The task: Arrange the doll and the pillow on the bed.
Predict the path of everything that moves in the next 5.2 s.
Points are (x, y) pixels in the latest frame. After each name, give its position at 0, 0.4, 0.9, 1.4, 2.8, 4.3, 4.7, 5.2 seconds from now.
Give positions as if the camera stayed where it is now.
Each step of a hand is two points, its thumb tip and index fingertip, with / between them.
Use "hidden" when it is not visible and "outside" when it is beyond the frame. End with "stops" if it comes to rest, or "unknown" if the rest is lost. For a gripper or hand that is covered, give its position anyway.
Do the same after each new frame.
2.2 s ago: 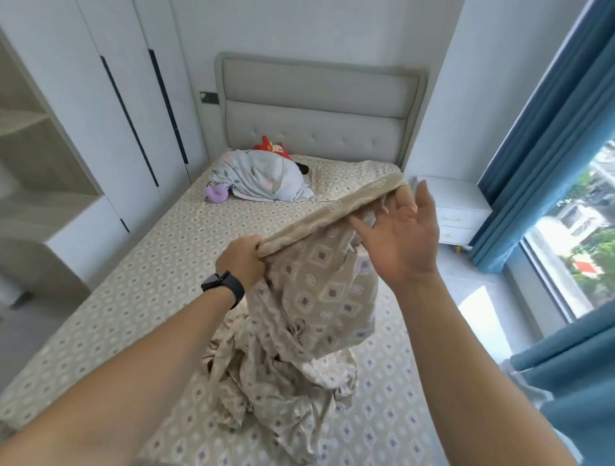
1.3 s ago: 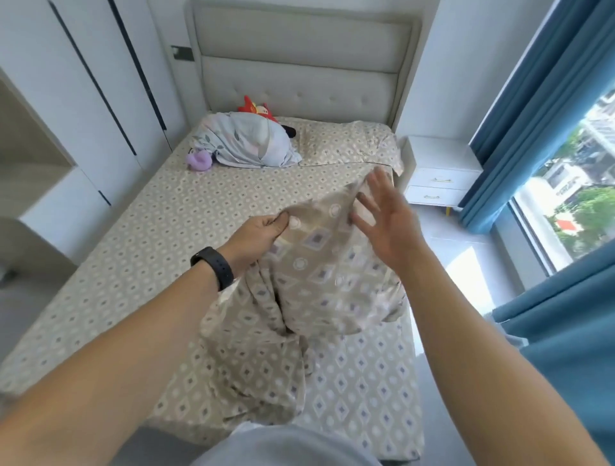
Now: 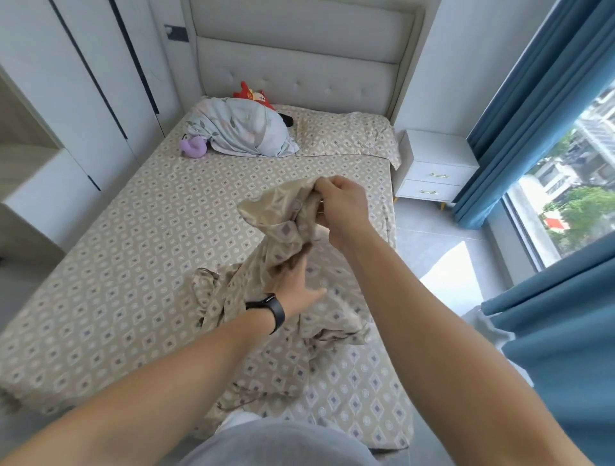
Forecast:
beige diamond-patterned duvet cover: (283, 322) (313, 282) (288, 293) (278, 300) (279, 328) (288, 318) (287, 236) (311, 267)
left hand: (328, 287)/(309, 243) (313, 247)/(306, 254) (305, 200)/(307, 214) (288, 192)/(287, 194) (297, 256)/(296, 263) (319, 265)/(299, 245) (226, 108)/(220, 114) (256, 195)/(256, 201)
right hand: (313, 188)/(311, 193) (322, 163)/(319, 165) (354, 284)/(352, 296) (336, 281)/(341, 282) (329, 256)/(320, 264) (313, 211)/(318, 211) (357, 66)/(362, 66) (375, 147)/(381, 148)

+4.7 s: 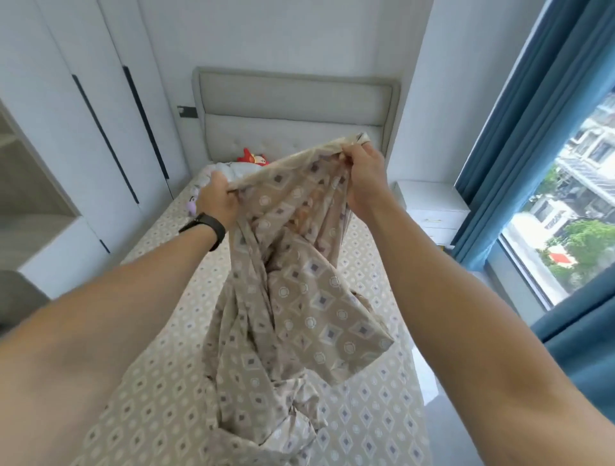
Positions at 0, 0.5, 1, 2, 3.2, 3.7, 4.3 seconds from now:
beige diamond-patterned duvet cover: (288, 298) (313, 327) (327, 238) (318, 232) (290, 305) (219, 286) (184, 311)
left hand: (233, 189)/(228, 194) (259, 259)/(259, 264) (262, 98)/(259, 101) (236, 83)/(243, 95) (220, 310)/(237, 289) (147, 271)/(150, 276) (110, 297)/(131, 278)
right hand: (339, 154)/(343, 156) (362, 213)/(367, 214) (432, 88)/(432, 87) (411, 84)/(409, 77) (247, 288)/(236, 294) (244, 235)/(242, 223) (127, 284)/(112, 292)

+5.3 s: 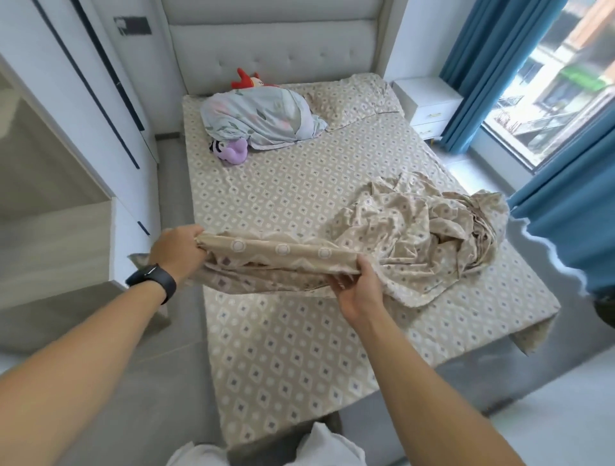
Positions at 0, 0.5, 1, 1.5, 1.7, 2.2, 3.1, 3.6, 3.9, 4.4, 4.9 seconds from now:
beige diamond-patterned duvet cover: (394, 240) (212, 266) (171, 334) (102, 363) (85, 364) (126, 375) (360, 282) stops
left hand: (198, 248)/(197, 253) outside/(4, 234) outside outside outside outside outside (202, 460)/outside (257, 385)/(264, 400) (363, 342)/(374, 347) (370, 316)/(380, 318)
right hand: (353, 258)/(341, 258) (182, 311)/(179, 310) (178, 426)/(174, 421) outside outside outside outside outside (280, 402)/(275, 390) (376, 311)/(368, 307) (398, 313)/(387, 310)

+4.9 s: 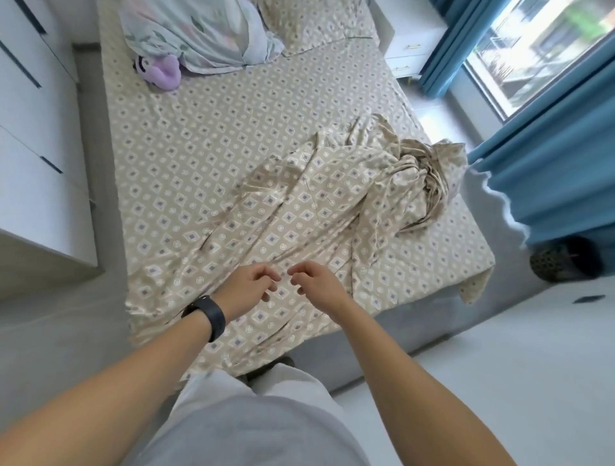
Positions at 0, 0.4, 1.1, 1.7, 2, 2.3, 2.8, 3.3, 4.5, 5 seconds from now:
beige diamond-patterned duvet cover: (312, 221) (312, 221) (317, 221) (335, 210) (345, 194) (347, 198) (352, 204) (349, 211) (370, 213) (366, 218)
left hand: (267, 280)/(279, 282) (333, 257)/(343, 261) (380, 235)/(385, 235) (401, 232)/(402, 229) (462, 201)/(434, 170) (468, 203)/(456, 204) (459, 190)/(469, 192) (539, 204)/(543, 210) (525, 210)/(484, 226) (524, 186)/(525, 192)
right hand: (299, 277)/(289, 273) (361, 257)/(351, 254) (384, 212)/(377, 210) (413, 203)/(408, 204) (458, 182)/(461, 183) (474, 196)/(469, 197) (495, 205)/(496, 198) (485, 197)/(492, 204) (576, 227)/(578, 231) (555, 202)/(558, 209)

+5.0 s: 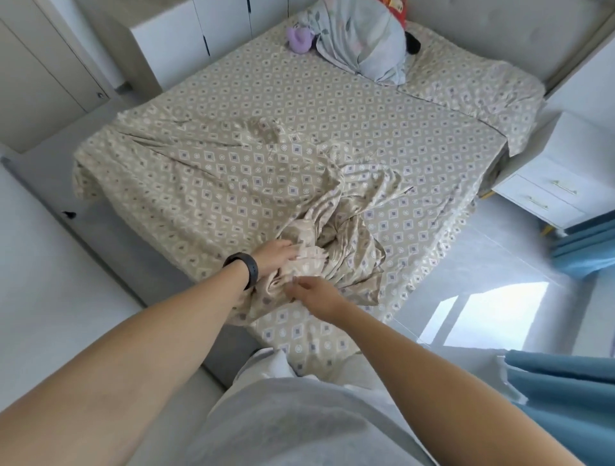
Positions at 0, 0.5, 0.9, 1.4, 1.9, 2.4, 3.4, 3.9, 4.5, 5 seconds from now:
beige diamond-patterned duvet cover: (264, 207) (310, 218) (318, 257) (325, 331) (365, 344) (393, 321) (392, 343) (396, 308) (386, 309) (458, 342)
left hand: (300, 250)/(295, 256) (344, 303)/(335, 318) (314, 386)/(320, 399) (326, 391)/(342, 416) (357, 386)/(353, 361) (378, 355)/(378, 332) (320, 412)/(318, 401) (379, 332)/(399, 335) (334, 356)/(341, 357) (438, 268)/(452, 265)
right hand: (288, 284)/(291, 301) (334, 283)/(329, 274) (332, 353)/(298, 296) (349, 369)/(330, 362) (377, 393)/(365, 347) (406, 342)/(409, 346) (414, 250)/(401, 237) (416, 337)/(385, 312) (448, 210)/(432, 200) (437, 264)/(411, 251)

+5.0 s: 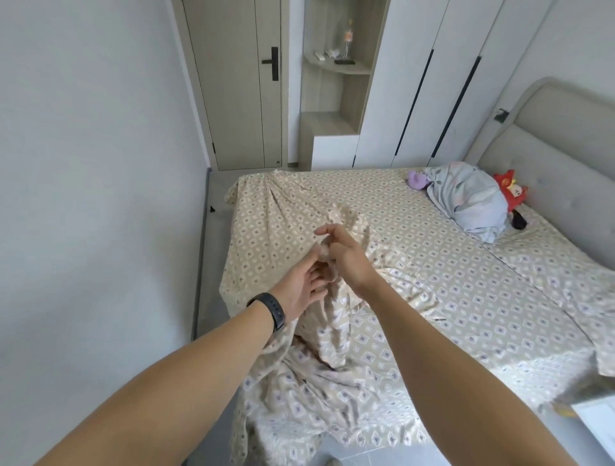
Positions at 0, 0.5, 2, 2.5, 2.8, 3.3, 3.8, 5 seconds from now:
beige diamond-patterned duvet cover: (317, 312) (319, 295) (339, 302) (351, 296) (373, 289) (384, 301) (421, 268) (579, 269)
left hand: (319, 243)/(338, 262) (315, 279)/(312, 275) (343, 263)/(353, 283) (301, 238)/(310, 258) (316, 246)/(330, 259) (393, 254)/(408, 257) (394, 245)/(399, 245) (534, 268)/(556, 281)
right hand: (328, 253)/(317, 236) (344, 307)/(352, 299) (355, 296)/(349, 273) (434, 316)/(433, 303) (448, 216)/(443, 199) (417, 303)/(420, 305) (533, 219)/(528, 207) outside

